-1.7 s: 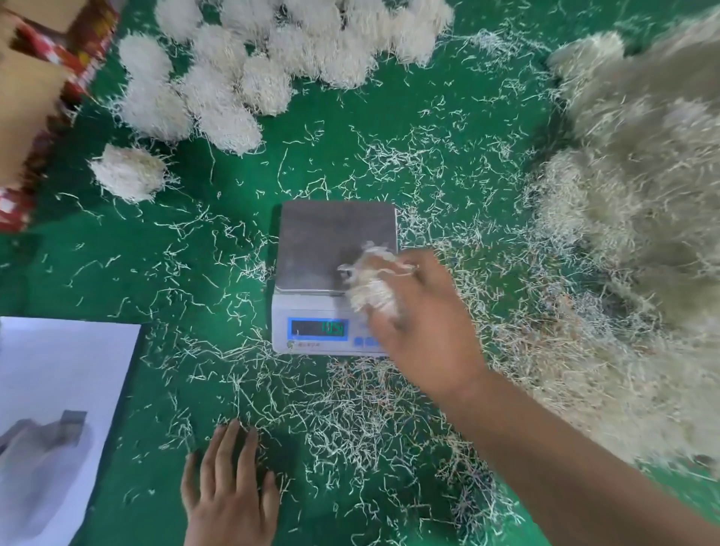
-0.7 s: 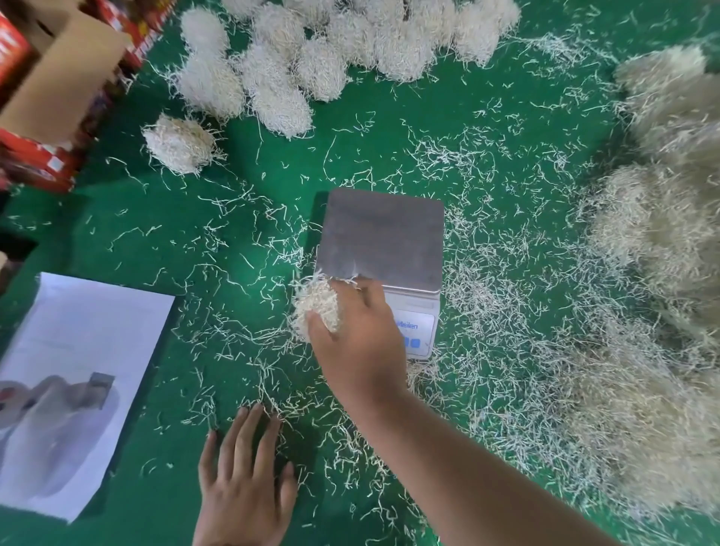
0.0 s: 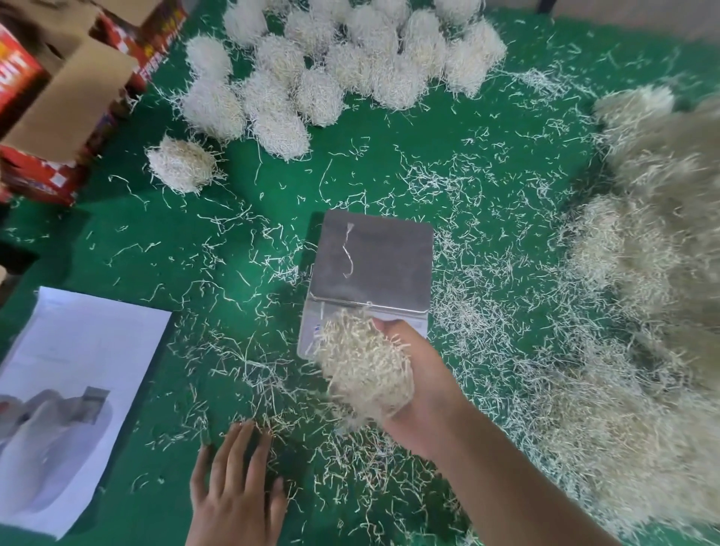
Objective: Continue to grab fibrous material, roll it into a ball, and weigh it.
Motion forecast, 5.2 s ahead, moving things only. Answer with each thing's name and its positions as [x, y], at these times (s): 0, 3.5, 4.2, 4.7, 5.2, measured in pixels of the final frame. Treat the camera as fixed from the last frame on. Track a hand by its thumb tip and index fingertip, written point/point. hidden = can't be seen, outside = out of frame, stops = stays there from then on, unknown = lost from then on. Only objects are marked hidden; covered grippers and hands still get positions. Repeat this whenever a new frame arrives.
ball of pale shredded fiber: [362, 366] hidden hidden outside [458, 508]

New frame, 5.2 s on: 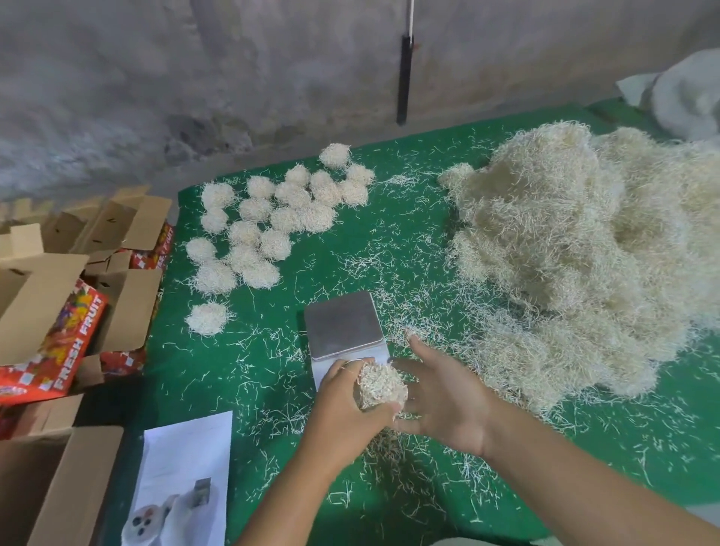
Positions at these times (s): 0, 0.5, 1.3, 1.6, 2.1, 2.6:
ball of pale shredded fiber: [381, 385] [335, 322] [348, 313] stops
left hand: [398, 404]/[375, 355] [344, 336]/[320, 309] [331, 328]/[308, 302] [316, 348]/[294, 321] [277, 381]/[284, 369] [303, 386]/[311, 376]
right hand: [413, 345]/[393, 370] [499, 409]/[479, 428] [527, 455]/[509, 472] [493, 419]/[478, 434] [482, 406]/[467, 421] [513, 425]/[498, 440]

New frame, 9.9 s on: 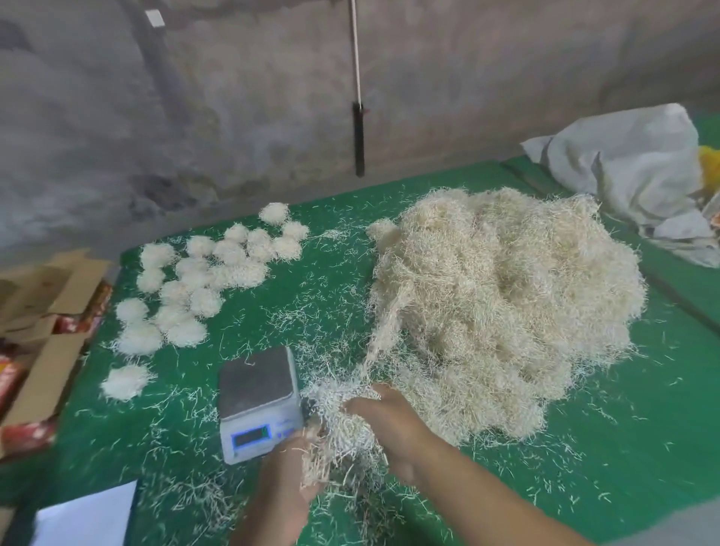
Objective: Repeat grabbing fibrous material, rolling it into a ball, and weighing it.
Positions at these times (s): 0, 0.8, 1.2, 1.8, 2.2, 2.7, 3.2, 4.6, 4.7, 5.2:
ball of pale shredded fiber: hidden [326, 468] [319, 466] [341, 442] [330, 402] [295, 390] [246, 340] [281, 336] [269, 354] [265, 364]

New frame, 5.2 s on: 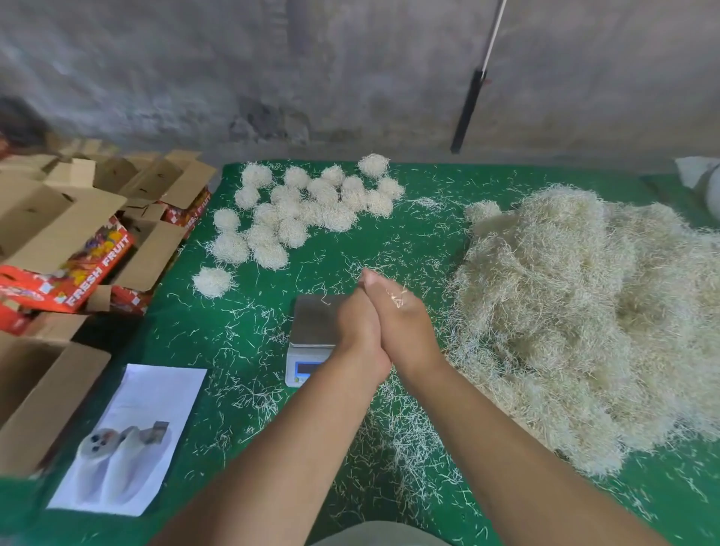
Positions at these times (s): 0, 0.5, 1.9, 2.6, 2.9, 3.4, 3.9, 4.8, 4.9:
ball of pale shredded fiber: [389, 307] [380, 315] [321, 303] [316, 307] [316, 307] [316, 307] [326, 304] [314, 285] [312, 274]
left hand: [369, 276]/[386, 286] [372, 283]/[377, 282] [312, 322]/[317, 283] [281, 339]/[279, 316] [282, 340]/[282, 319] [303, 330]/[291, 303] [339, 326]/[323, 281] [329, 297]/[311, 258] [330, 280]/[305, 241]
right hand: [363, 277]/[355, 277] [385, 270]/[361, 294] [404, 351]/[392, 361] [398, 386]/[388, 394] [397, 388]/[389, 396] [406, 389]/[396, 397] [419, 386]/[408, 392] [329, 277]/[338, 254] [326, 272]/[334, 251]

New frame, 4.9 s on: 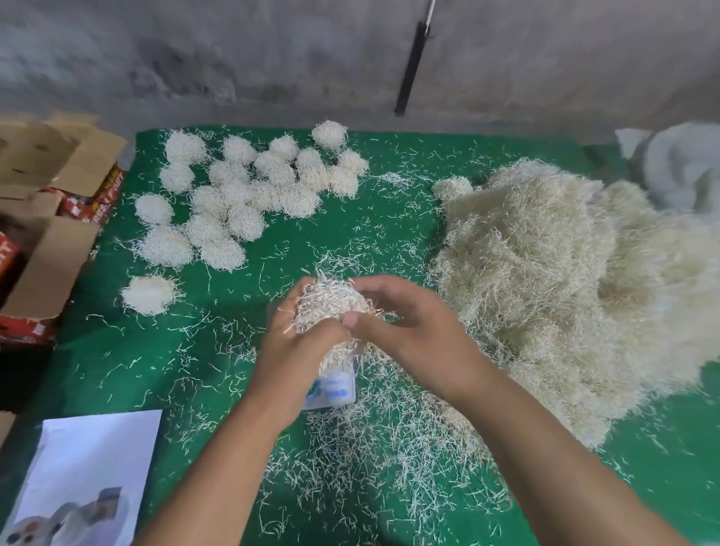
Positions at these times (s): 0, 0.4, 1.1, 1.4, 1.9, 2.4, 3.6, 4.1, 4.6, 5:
ball of pale shredded fiber: [331, 319] [319, 231] hidden hidden hidden hidden [288, 134] [223, 193] [359, 241] [516, 277]
small tuft of pale fiber strands: hidden hidden hidden hidden hidden hidden [579, 164] [539, 267] hidden hidden
left hand: [358, 325]/[307, 267] [370, 238]/[318, 149] unknown
right hand: [349, 314]/[351, 279] [365, 229]/[368, 210] unknown

